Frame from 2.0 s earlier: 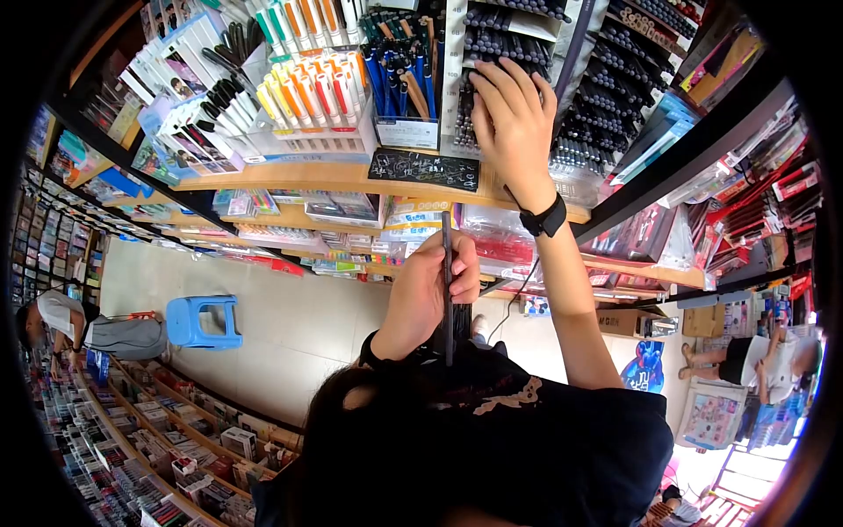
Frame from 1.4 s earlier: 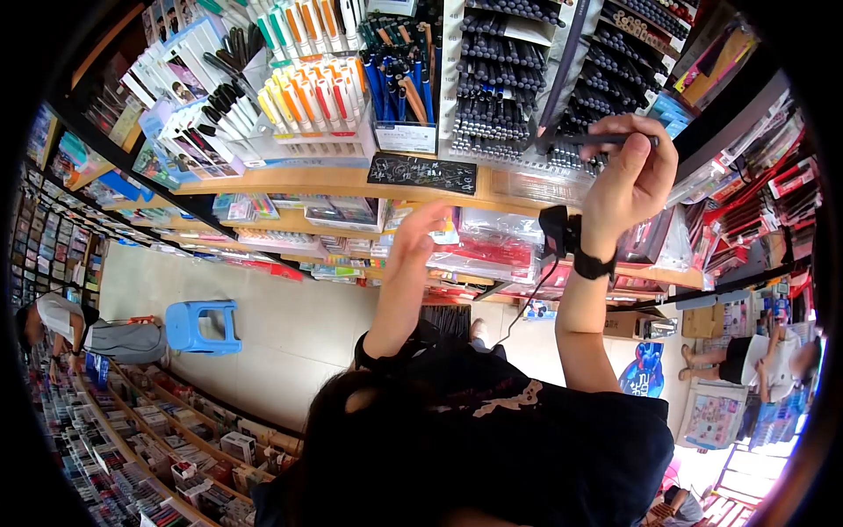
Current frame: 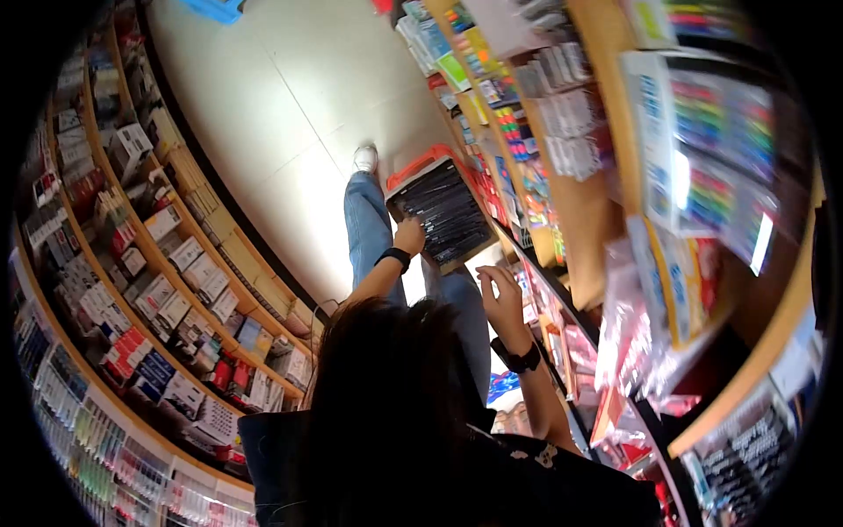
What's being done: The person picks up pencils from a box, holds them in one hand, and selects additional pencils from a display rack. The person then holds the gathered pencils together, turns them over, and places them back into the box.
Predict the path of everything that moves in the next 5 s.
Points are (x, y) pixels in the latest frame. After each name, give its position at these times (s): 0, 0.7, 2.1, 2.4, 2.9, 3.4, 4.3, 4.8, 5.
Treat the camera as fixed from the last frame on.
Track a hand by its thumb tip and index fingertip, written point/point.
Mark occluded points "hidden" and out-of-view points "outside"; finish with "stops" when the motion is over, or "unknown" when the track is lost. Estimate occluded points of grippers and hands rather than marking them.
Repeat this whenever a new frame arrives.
bunch of dark gray pencils: hidden (420, 198) (619, 477) (621, 505) (642, 517) (648, 506) (643, 504) (621, 446) (621, 451)
dark gray pencil: hidden hidden hidden hidden hidden hidden (648, 498) (683, 486) (675, 498)
left hand: (418, 226)/(416, 224) (431, 194)/(427, 185) (571, 463)/(574, 442) (580, 486)/(586, 470) (602, 498)/(610, 483) (600, 482)/(608, 467) (609, 476)/(618, 465) (605, 465)/(611, 443) (606, 470)/(611, 447)
right hand: (486, 273)/(482, 266) (458, 198)/(456, 197) (681, 481)/(689, 478) (664, 510)/(671, 516) (684, 521)/(685, 517) (705, 509)/(701, 502) (669, 518)/(677, 512) (654, 509)/(656, 509) (648, 513)/(647, 519)

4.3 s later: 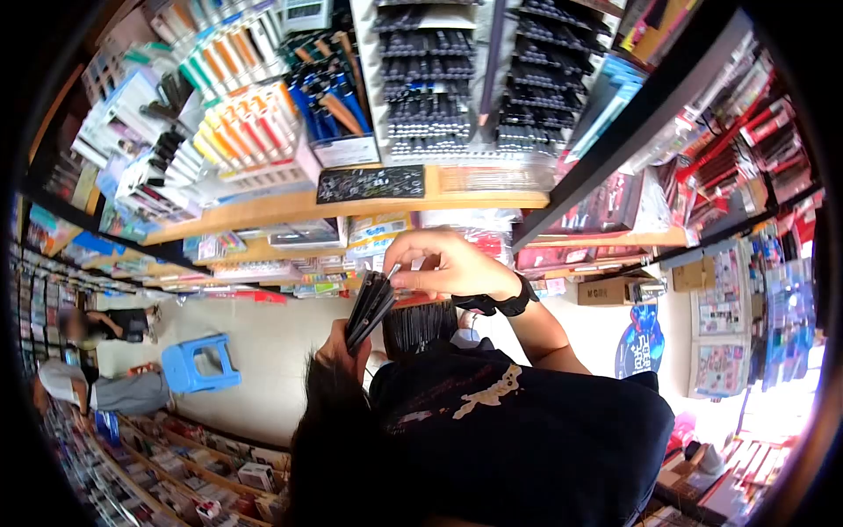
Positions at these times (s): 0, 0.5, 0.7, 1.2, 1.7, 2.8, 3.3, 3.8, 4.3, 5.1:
bunch of dark gray pencils: (367, 314) (389, 310) (391, 311) (388, 303) (344, 284) (393, 298) (408, 287) (367, 288) (406, 303) (399, 304)
dark gray pencil: (373, 307) (564, 183) (578, 192) hidden hidden hidden hidden hidden hidden hidden
left hand: (367, 330)/(352, 325) (387, 326)/(374, 319) (393, 325)/(378, 319) (387, 320)/(374, 302) (351, 276)/(351, 287) (404, 304)/(396, 259) (412, 295)/(386, 263) (397, 295)/(398, 301) (423, 316)/(423, 316) (413, 326)/(415, 335)
right hand: (403, 279)/(395, 272) (606, 219)/(614, 214) (602, 231)/(615, 230) (520, 164)/(538, 150) (403, 300)/(390, 288) (377, 302)/(350, 281) (392, 281)/(381, 274) (517, 221)/(444, 210) (435, 282)/(432, 245) (422, 272)/(418, 243)

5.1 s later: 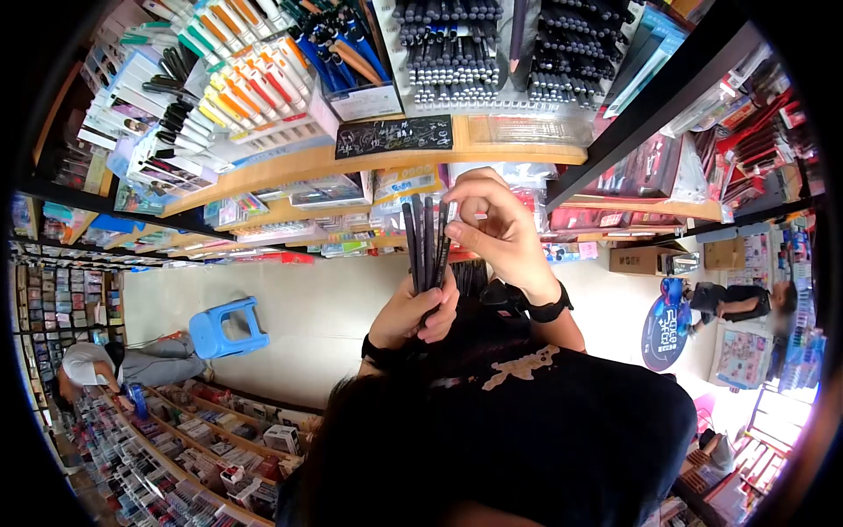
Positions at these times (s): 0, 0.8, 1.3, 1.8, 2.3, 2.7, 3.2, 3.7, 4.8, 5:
bunch of dark gray pencils: (424, 261) (417, 239) (420, 248) (409, 249) (447, 244) (425, 232) (400, 200) (362, 164) (392, 222) (394, 218)
dark gray pencil: (441, 261) (602, 150) (585, 117) hidden hidden hidden hidden hidden hidden hidden
dark gray pencil: hidden hidden hidden hidden (460, 241) (510, 121) hidden hidden hidden hidden
left hand: (439, 286)/(441, 296) (438, 252)/(439, 264) (441, 258)/(441, 265) (429, 255)/(431, 270) (472, 276)/(466, 284) (448, 262)/(454, 261) (430, 224)/(432, 232) (405, 186)/(408, 201) (415, 253)/(418, 274) (421, 245)/(420, 264)
right hand: (450, 226)/(446, 194) (644, 192)/(668, 193) (586, 132)/(595, 129) (560, 129)/(582, 97) (474, 216)/(465, 187) (572, 52)/(564, 37) unknown

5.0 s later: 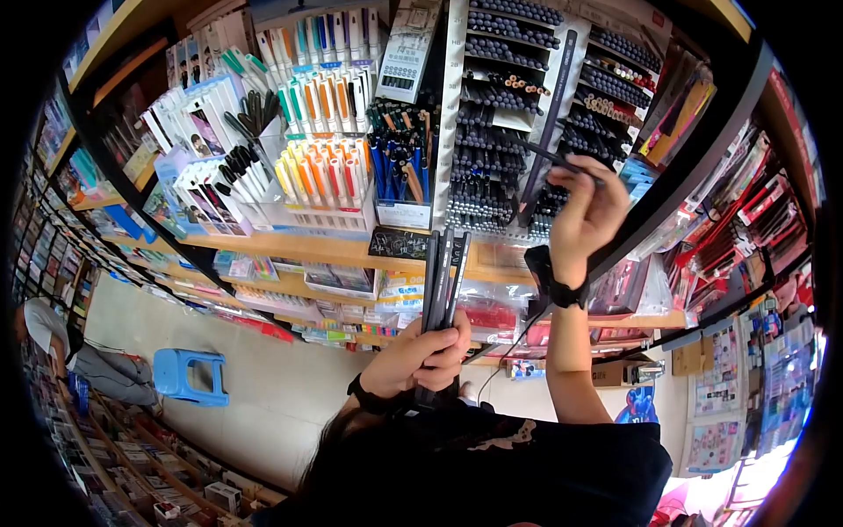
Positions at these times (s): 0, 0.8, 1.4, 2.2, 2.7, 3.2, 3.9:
dark gray pencil: (453, 307) (457, 297) (467, 306) (600, 57) hidden hidden hidden
dark gray pencil: hidden hidden hidden hidden hidden (457, 302) (567, 154)
right hand: (581, 172)/(593, 164) (474, 233)/(480, 227) (491, 248)/(473, 226) (662, 95)/(683, 93) (525, 46)/(530, 30) (480, 245)/(468, 226) (611, 180)/(629, 173)

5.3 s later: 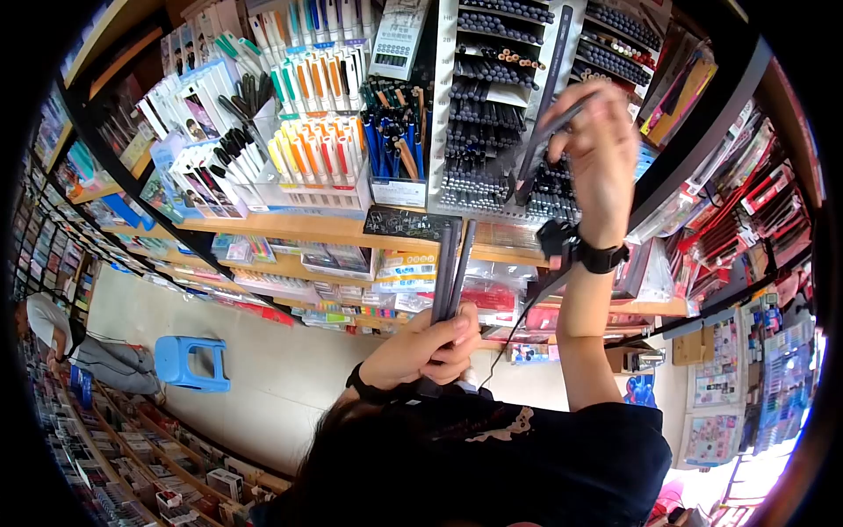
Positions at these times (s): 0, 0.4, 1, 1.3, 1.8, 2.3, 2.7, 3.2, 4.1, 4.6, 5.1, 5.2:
bunch of dark gray pencils: (447, 299) (448, 297) (428, 288) (421, 288) (420, 282) (418, 278) (413, 284) (414, 285) (417, 287) (415, 297) stops
dark gray pencil: (540, 134) (588, 18) hidden hidden hidden hidden hidden hidden hidden hidden hidden hidden
dark gray pencil: (457, 296) (458, 293) (437, 286) (442, 280) (460, 268) (612, 30) (593, 21) (592, 20) hidden hidden hidden hidden
left hand: (468, 317)/(453, 341) (467, 307)/(453, 337) (454, 294)/(443, 325) (447, 295)/(444, 329) (442, 282)/(456, 314) (440, 272)/(461, 290) (437, 280)/(455, 300) unknown
right hand: (593, 103)/(580, 87) (623, 31)/(644, 26) (436, 229)/(434, 213) (456, 234)/(434, 201) (496, 194)/(480, 170) (657, 56)/(684, 53) (637, 38)/(659, 28) (627, 35)/(641, 24) (423, 212)/(414, 200) (436, 207)/(413, 207) stops

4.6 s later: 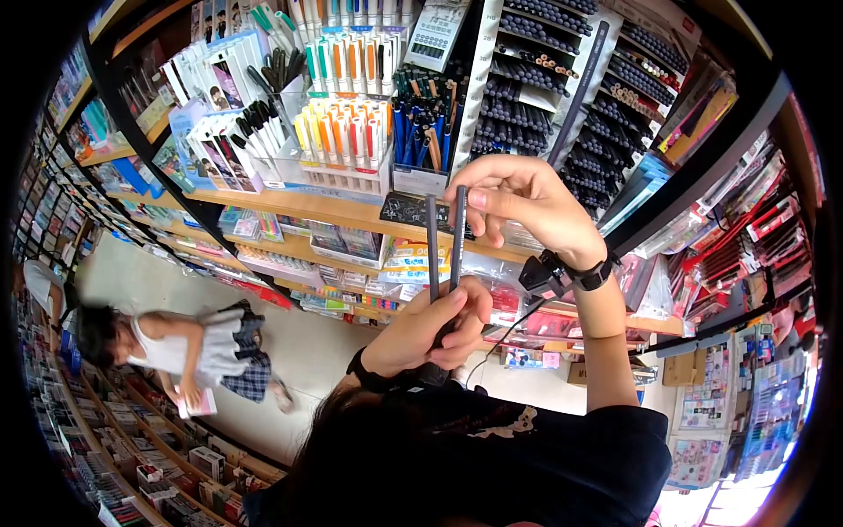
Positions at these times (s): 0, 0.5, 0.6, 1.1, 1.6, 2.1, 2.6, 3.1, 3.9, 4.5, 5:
dark gray pencil: (454, 275) (459, 273) (458, 272) (487, 259) (567, 227) (525, 171) hidden hidden hidden hidden hidden
dark gray pencil: (433, 282) (428, 282) (429, 281) (422, 287) (427, 283) (437, 283) (454, 282) (477, 280) (683, 120) hidden hidden
left hand: (463, 283)/(482, 315) (458, 280)/(479, 307) (458, 280)/(479, 307) (454, 295)/(475, 312) (451, 286)/(466, 289) (438, 271)/(461, 282) (464, 286)/(474, 283) (469, 300)/(477, 292) (458, 298)/(464, 284) (412, 316)/(418, 307) (388, 385)/(388, 387)
right hand: (474, 194)/(449, 192) (480, 193)/(449, 187) (477, 198)/(450, 192) (529, 203)/(516, 198) (595, 239)/(599, 226) (524, 192)/(529, 186) (486, 236)/(483, 224) (503, 249)/(500, 228) (698, 159)/(721, 151) (576, 27)/(586, 15) (387, 350)/(382, 348)

